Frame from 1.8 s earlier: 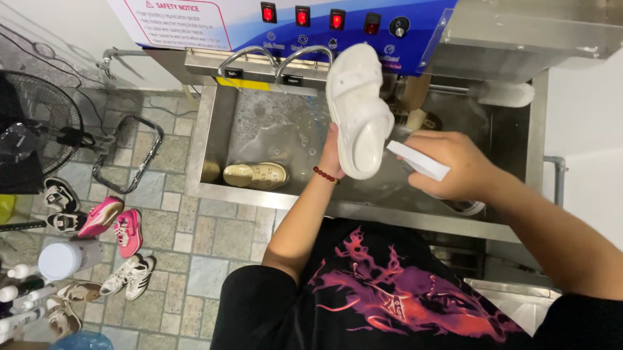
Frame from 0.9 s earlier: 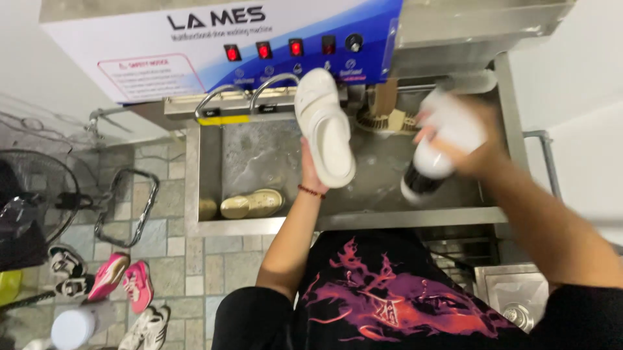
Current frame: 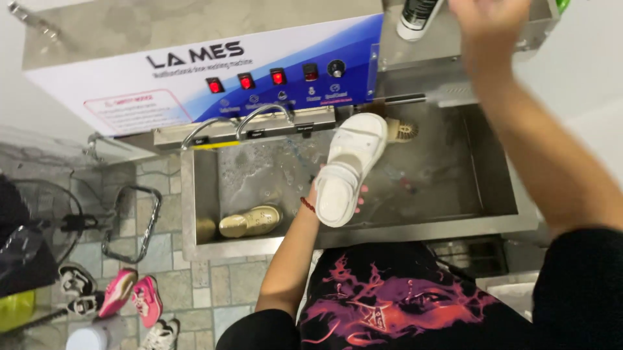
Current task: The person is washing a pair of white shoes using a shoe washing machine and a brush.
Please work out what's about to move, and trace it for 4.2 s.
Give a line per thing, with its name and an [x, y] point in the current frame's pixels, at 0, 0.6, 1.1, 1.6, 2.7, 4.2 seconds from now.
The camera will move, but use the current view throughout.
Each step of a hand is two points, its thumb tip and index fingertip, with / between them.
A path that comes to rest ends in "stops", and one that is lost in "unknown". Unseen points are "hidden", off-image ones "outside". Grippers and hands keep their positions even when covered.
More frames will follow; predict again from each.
white sandal: [349, 168] [495, 178] [497, 125] [478, 128] [441, 134] [467, 132]
left hand: [324, 162]/[361, 170] [435, 169]/[442, 176] [472, 145]/[453, 133] [453, 145]/[433, 131] [415, 150]/[396, 134] [439, 146]/[428, 135]

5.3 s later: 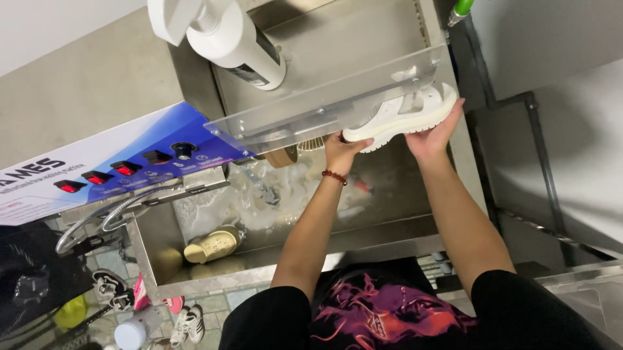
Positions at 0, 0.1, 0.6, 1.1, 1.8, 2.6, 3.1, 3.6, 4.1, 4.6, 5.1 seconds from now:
white sandal: [401, 117] [393, 119] [368, 128] [364, 126] [395, 115] [413, 103] [393, 117] [383, 126] [383, 128] [382, 122] [379, 123]
left hand: [369, 141]/[360, 132] [364, 143]/[352, 133] [343, 151]/[325, 136] [341, 149]/[320, 131] [372, 140]/[357, 123] [383, 134]/[373, 116] [369, 146]/[355, 130] [356, 150]/[339, 133] [355, 151]/[346, 137] [356, 145]/[344, 128] [356, 150]/[341, 133]
right hand: [463, 100]/[430, 83] [454, 100]/[421, 84] [426, 107]/[392, 95] [419, 110]/[389, 97] [454, 92]/[425, 76] [471, 82]/[437, 64] [449, 94]/[418, 80] [443, 103]/[409, 91] [444, 105]/[408, 92] [438, 94]/[407, 84] [437, 98]/[405, 88]

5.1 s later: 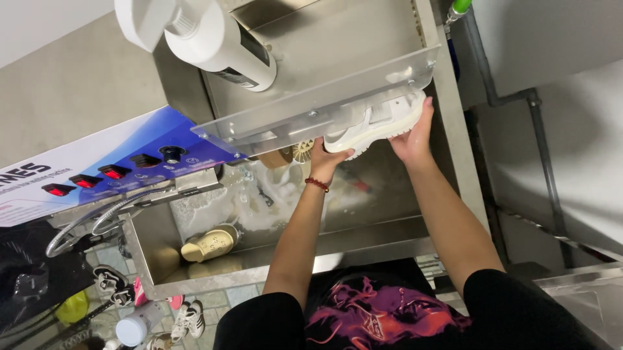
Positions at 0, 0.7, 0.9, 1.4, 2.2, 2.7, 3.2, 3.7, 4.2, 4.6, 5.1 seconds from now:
white sandal: [375, 123] [385, 118] [381, 124] [380, 129] [372, 129] [359, 132] [379, 127] [429, 102] [403, 116] [380, 127] [361, 135]
left hand: [352, 151]/[337, 134] [357, 143]/[347, 128] [351, 148]/[342, 134] [344, 148]/[335, 134] [348, 147]/[340, 137] [333, 155]/[319, 138] [353, 148]/[332, 133] [395, 136]/[385, 119] [377, 150]/[364, 129] [364, 155]/[347, 138] [342, 163]/[323, 145]
right hand: [433, 98]/[401, 87] [446, 96]/[415, 81] [444, 108]/[413, 93] [423, 114]/[417, 101] [417, 102]/[397, 99] [402, 114]/[379, 109] [426, 107]/[406, 100] [490, 91]/[457, 75] [461, 98]/[430, 83] [430, 101]/[403, 92] [409, 112]/[379, 105]

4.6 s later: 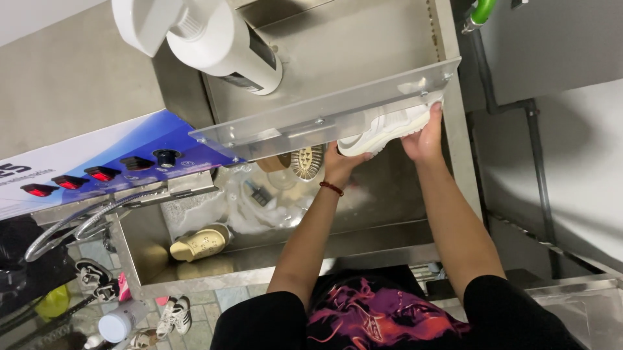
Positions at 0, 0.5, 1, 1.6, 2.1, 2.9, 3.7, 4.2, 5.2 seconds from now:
white sandal: [387, 126] [368, 133] [411, 112] [528, 101] [390, 196] [224, 255] [183, 276] [219, 272] [288, 243]
left hand: [370, 155]/[352, 135] [347, 162]/[328, 142] [389, 150]/[364, 123] [454, 158]/[446, 118] [346, 203]/[376, 194] [212, 269]/[226, 257] [168, 294]/[184, 276] [203, 285]/[225, 268] [266, 256]/[280, 231]
right hand: [441, 103]/[413, 92] [418, 113]/[388, 104] [470, 81]/[435, 62] [622, 95]/[577, 63] [473, 171]/[401, 143] [300, 237]/[303, 224] [356, 213]/[371, 200] [381, 197]/[391, 199] [318, 263]/[322, 255]

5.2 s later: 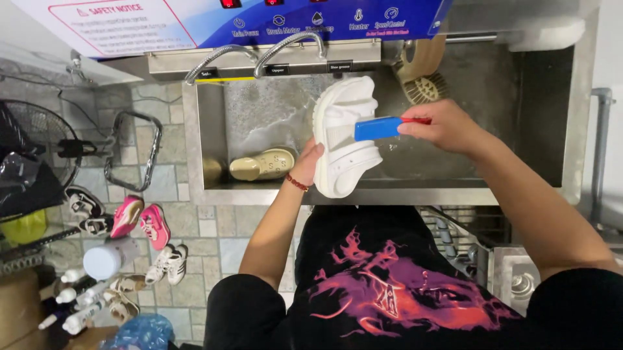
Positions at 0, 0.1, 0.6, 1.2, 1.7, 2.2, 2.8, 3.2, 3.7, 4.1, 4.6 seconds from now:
white sandal: [344, 137] [346, 135] [354, 132] [349, 130] [356, 124] [360, 129] [362, 134] [364, 132] [372, 136] [381, 141] [341, 105]
blue brush with red handle: [387, 126] [389, 126] [376, 130] [385, 126] [389, 118] [389, 120] [446, 94] [445, 89] [438, 88] [433, 104] [417, 142]
left hand: [320, 144]/[333, 128] [322, 144]/[333, 129] [331, 140]/[337, 125] [333, 138]/[337, 124] [341, 134]/[346, 123] [342, 132]/[348, 120] [341, 141]/[351, 127] [344, 142]/[353, 125] [354, 142]/[359, 128] [360, 143]/[368, 129] [336, 130]/[326, 100]
right hand: [404, 128]/[403, 126] [403, 130]/[403, 128] [391, 132]/[392, 128] [393, 128]/[393, 131] [398, 124]/[397, 129] [400, 124]/[402, 127] [465, 95]/[476, 84] [449, 96]/[459, 87] [442, 96]/[452, 86] [442, 112]/[453, 99] [424, 161]/[432, 139]

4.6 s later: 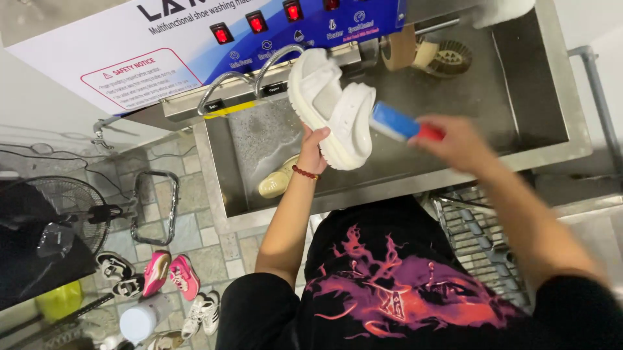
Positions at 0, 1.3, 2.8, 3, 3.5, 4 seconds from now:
white sandal: [329, 107] [340, 138] [312, 142] [306, 136] [319, 137] [319, 135]
blue brush with red handle: [403, 124] [344, 122] [308, 129] [330, 139] [321, 122] [318, 112]
left hand: [327, 130]/[315, 106] [332, 137]/[329, 125] [311, 152]/[297, 135] [303, 142]/[299, 128] [314, 140]/[303, 124] [301, 132]/[310, 120]
right hand: [413, 141]/[417, 120] [362, 143]/[362, 133] [334, 149]/[331, 143] [334, 143]/[338, 139] [335, 146]/[333, 131] [335, 128]/[337, 125]

